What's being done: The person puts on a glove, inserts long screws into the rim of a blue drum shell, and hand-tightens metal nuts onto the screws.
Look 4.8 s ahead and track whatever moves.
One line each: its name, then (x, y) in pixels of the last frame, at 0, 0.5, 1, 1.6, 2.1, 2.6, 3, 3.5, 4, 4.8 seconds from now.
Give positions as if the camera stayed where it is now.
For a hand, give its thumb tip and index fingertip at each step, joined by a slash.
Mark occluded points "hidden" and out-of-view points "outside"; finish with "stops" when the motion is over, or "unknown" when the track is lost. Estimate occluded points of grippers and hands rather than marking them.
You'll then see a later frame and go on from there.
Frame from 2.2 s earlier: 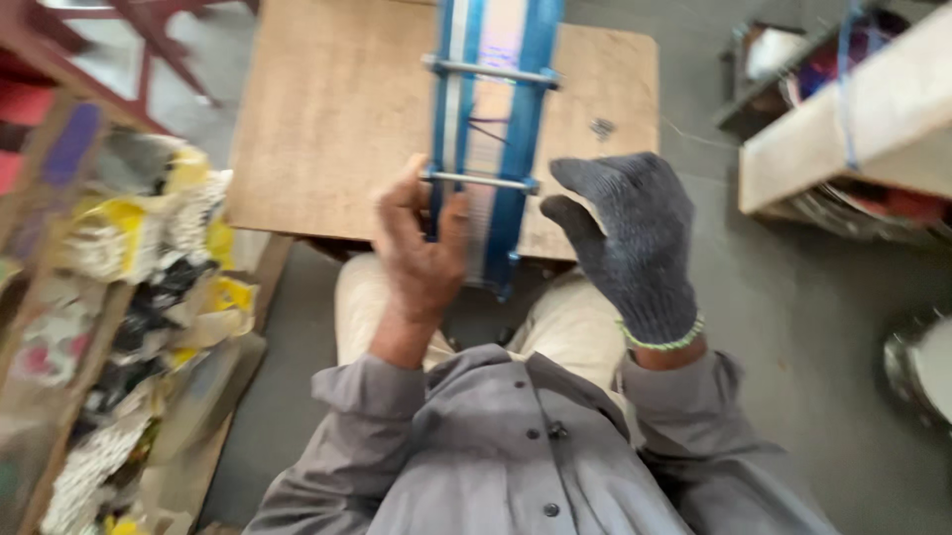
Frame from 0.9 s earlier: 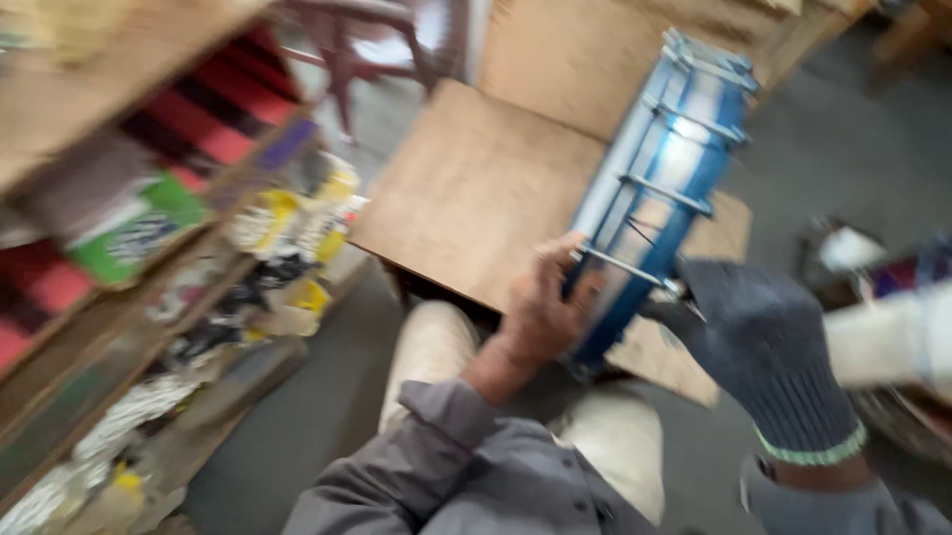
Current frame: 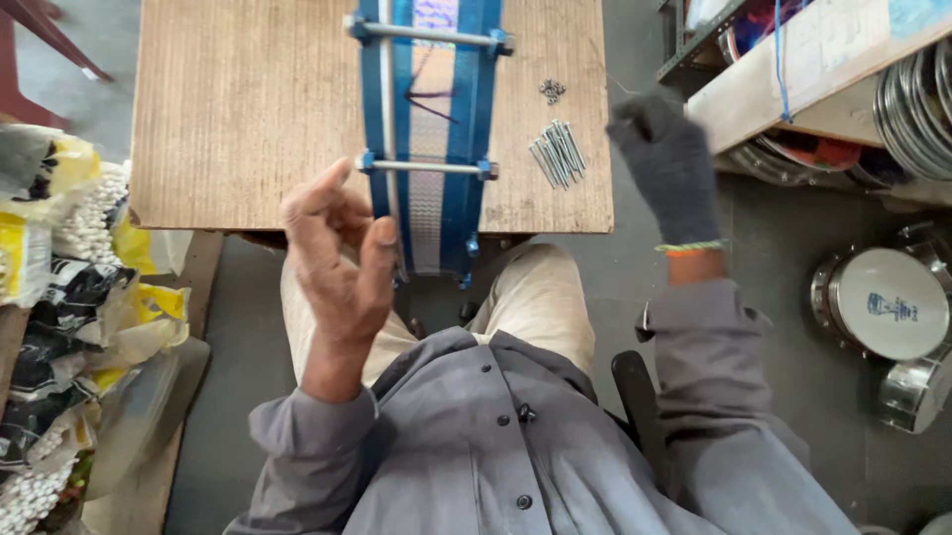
blue drum: (428, 126) (427, 138) (427, 138) (427, 138) (427, 138) (427, 138) (427, 138) (447, 180) stops
long silver screw: hidden hidden hidden (490, 348) (396, 306) (332, 226) (386, 227) (421, 225) (435, 224) (440, 229)
metal hex nut: (494, 171) (495, 162) (495, 162) (495, 162) (495, 162) (495, 162) (495, 162) (509, 157) stops
left hand: (390, 224)/(339, 171) (322, 245)/(300, 228) (271, 269)/(255, 256) (469, 368)/(455, 332) (344, 299)/(339, 294) (268, 222)/(266, 211) (325, 221)/(322, 213) (367, 227)/(355, 222) (375, 225)/(366, 218) (380, 229)/(372, 220)
right hand: (605, 134)/(617, 126) (549, 179)/(556, 176) (529, 165)/(539, 166) (514, 334)/(527, 324) (463, 325)/(475, 311) (519, 281)/(522, 264) (508, 276)/(514, 243) (473, 271)/(491, 232) (466, 265)/(486, 237) (472, 259)/(483, 245)

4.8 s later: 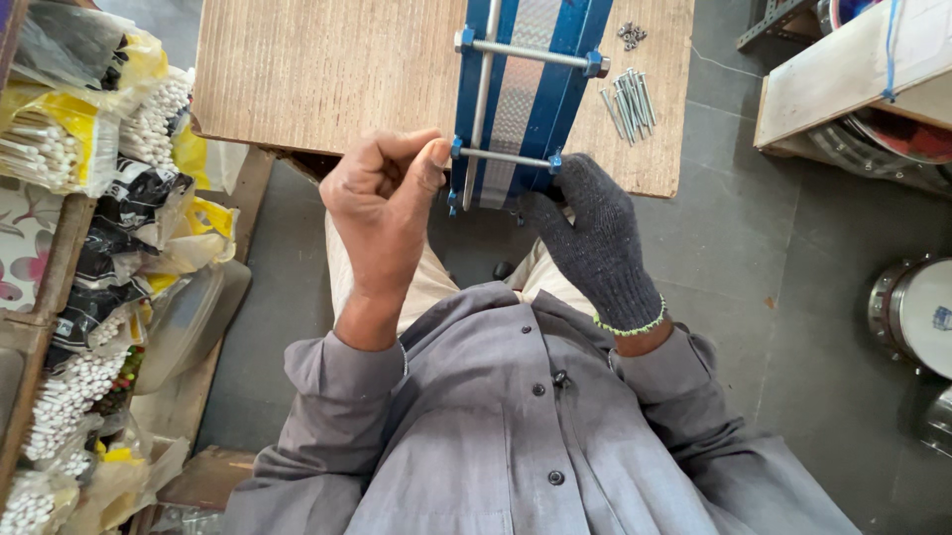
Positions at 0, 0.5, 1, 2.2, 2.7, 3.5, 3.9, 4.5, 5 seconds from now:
blue drum: (521, 95) (523, 97) (520, 96) (539, 74) (547, 56) outside outside outside outside
long silver screw: (503, 156) (502, 156) (498, 155) (529, 13) (524, 14) (500, 45) (478, 58) (475, 73) (479, 83)
metal hex nut: (604, 65) (606, 63) (604, 63) hidden hidden outside outside outside outside
left hand: (442, 146)/(434, 137) (462, 179)/(439, 135) (428, 142)/(425, 163) (500, 49)/(465, 79) (507, 32)/(487, 63) (486, 67)/(425, 13) (482, 62)/(404, 17) (481, 62)/(402, 27) (480, 75)/(409, 34)
right hand: (526, 198)/(541, 184) (530, 192)/(546, 187) (525, 192)/(542, 186) (559, 101)/(558, 120) (552, 98)/(553, 116) (699, 61)/(716, 26) (653, 66)/(653, 30) (640, 36)/(639, 22) (608, 40)/(612, 41)

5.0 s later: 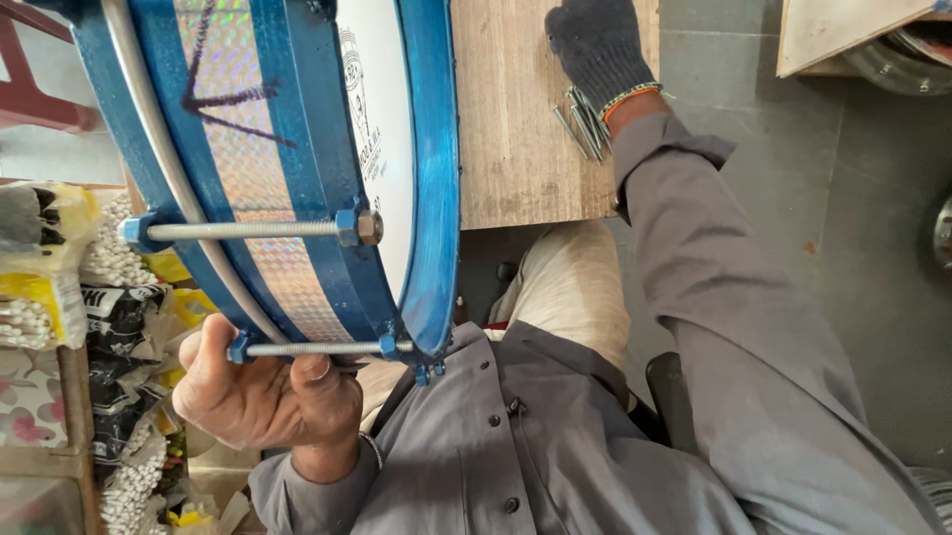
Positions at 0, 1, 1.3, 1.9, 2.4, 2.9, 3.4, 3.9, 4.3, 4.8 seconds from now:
blue drum: (275, 171) (329, 292) (322, 329) (326, 340) (326, 348) (330, 356) (325, 353) (318, 346) stops
long silver screw: (318, 348) (334, 359) (323, 382) (324, 388) (321, 396) (320, 403) (316, 397) (312, 391) (309, 395) (308, 401)
metal hex nut: (369, 227) (389, 260) (368, 297) (365, 308) (361, 316) (364, 323) (362, 317) (352, 310) (347, 311) (347, 322)
metal hex nut: hidden (513, 323) (423, 391) (420, 391) (415, 400) (420, 401) (428, 366) (417, 370) (407, 390) (405, 396)
left hand: (307, 359)/(212, 324) (331, 374)/(225, 327) (326, 391)/(216, 349) (329, 396)/(225, 358) (326, 402)/(221, 363) (327, 400)/(215, 372) (320, 397)/(216, 368) (312, 392)/(209, 365) (311, 393)/(204, 366) (314, 397)/(201, 369)
right hand: (560, 33)/(566, 33) (498, 324)/(519, 317) (415, 393)/(439, 407) (409, 399)/(431, 418) (400, 412)/(407, 429) (395, 422)/(413, 417) (476, 385)/(431, 402) (469, 390)/(424, 413) (399, 407)/(407, 401) (395, 429)/(414, 402)

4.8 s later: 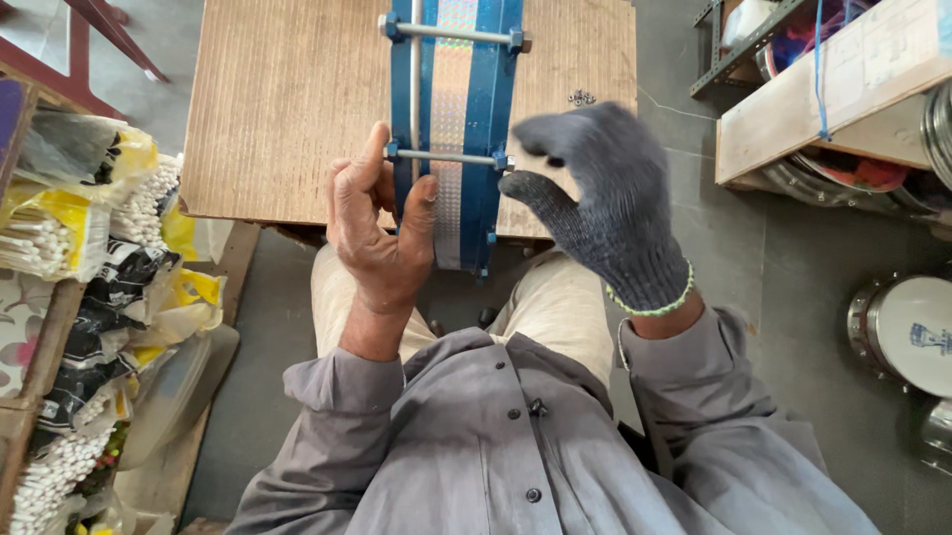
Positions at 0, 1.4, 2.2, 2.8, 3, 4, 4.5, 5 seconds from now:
blue drum: (451, 131) (441, 120) (458, 130) (458, 130) (458, 130) (500, 142) stops
long silver screw: (446, 156) (441, 155) (455, 147) (455, 147) (455, 147) (511, 12) (516, 16) (501, 21)
long silver screw: hidden hidden (556, 165) (472, 318) (426, 300) (371, 145) (386, 143) (432, 146)
metal hex nut: (510, 162) (503, 159) (516, 153) (516, 153) (516, 153) (581, 20) (580, 22) (572, 30)
left hand: (436, 176)/(378, 127) (435, 182)/(379, 134) (357, 221)/(327, 195) (478, 325)/(465, 303) (411, 300)/(407, 286) (305, 148)/(333, 140) (315, 138)/(344, 134) (370, 139)/(394, 118)
right hand: (501, 183)/(525, 149) (639, 157)/(647, 149) (567, 173)/(574, 176) (483, 316)/(494, 306) (476, 301)/(496, 273) (521, 166)/(516, 141) (517, 168)/(513, 142) (509, 173)/(502, 153)

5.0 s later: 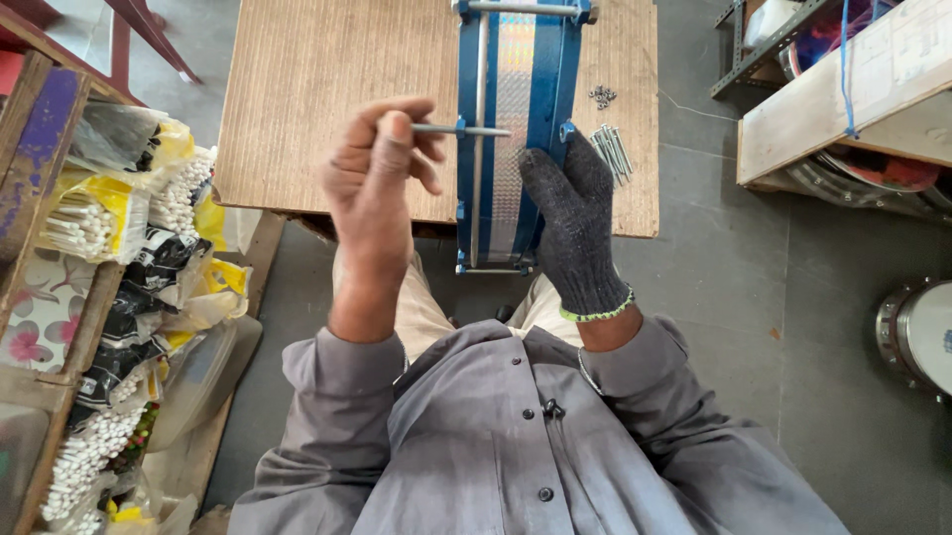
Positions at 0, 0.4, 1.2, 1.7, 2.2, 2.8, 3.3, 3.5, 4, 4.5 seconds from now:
blue drum: (513, 131) (509, 131) (502, 128) (501, 129) (498, 130) (496, 130) (497, 127) (493, 125) (491, 123) (502, 119)
long silver screw: (522, 7) (520, 9) (510, 11) (510, 9) (508, 8) (506, 6) (508, 7) (505, 10) (504, 11) outside
long silver screw: (454, 129) (485, 132) (499, 133) (502, 131) (500, 130) (497, 133) (498, 132) (495, 136) (496, 133) (504, 119)
left hand: (396, 120)/(418, 102) (442, 128)/(435, 85) (442, 126)/(441, 99) (438, 121)/(446, 89) (437, 121)/(441, 88) (432, 117)/(444, 90) (434, 112)/(443, 112) (433, 109)/(432, 154) (432, 114)/(420, 171) (470, 149)/(439, 79)
right hand: (528, 159)/(522, 140) (519, 158)/(513, 139) (512, 159)/(506, 148) (513, 157)/(506, 145) (510, 155)/(506, 143) (510, 155)/(503, 141) (511, 155)/(505, 140) (509, 156)/(502, 137) (508, 159)/(501, 141) (516, 147)/(510, 128)

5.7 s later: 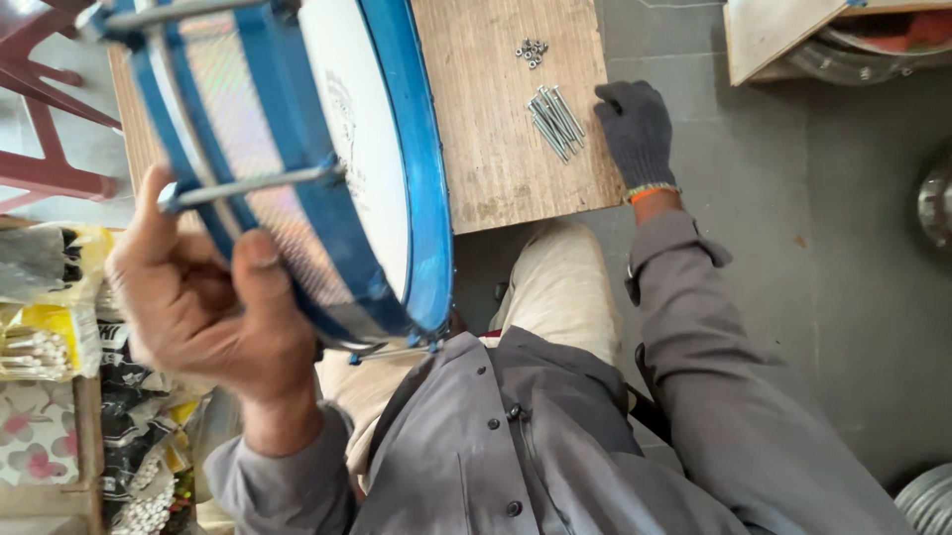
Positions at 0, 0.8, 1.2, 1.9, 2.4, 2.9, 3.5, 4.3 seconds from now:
blue drum: (290, 163) (274, 121) (267, 140) (259, 217) (264, 225) (266, 207) (258, 201) (276, 236)
long silver screw: (186, 10) (158, 43) (141, 54) (161, 85) (160, 90) (186, 86) (136, 49) (167, 95)
long silver screw: (250, 184) (226, 204) (220, 215) (254, 233) (256, 231) (266, 231) (253, 195) (270, 217)
metal hex nut: hidden (240, 31) (231, 37) (260, 67) (252, 73) (282, 69) (236, 22) (247, 83)
metal hex nut: hidden hidden hidden hidden hidden (489, 113) (342, 170) (344, 208)
left hand: (254, 228)/(169, 188) (245, 231)/(157, 202) (228, 243)/(142, 209) (258, 287)/(140, 239) (255, 289)/(147, 240) (260, 279)/(151, 243) (261, 247)/(160, 212) (275, 262)/(164, 214)
right hand: (600, 102)/(602, 90) (554, 49)/(556, 53) (545, 50)/(547, 48) (553, 79)/(556, 80) (559, 94)/(567, 88) (498, 118)/(508, 104) (350, 174)/(363, 166) (339, 236)/(387, 189)

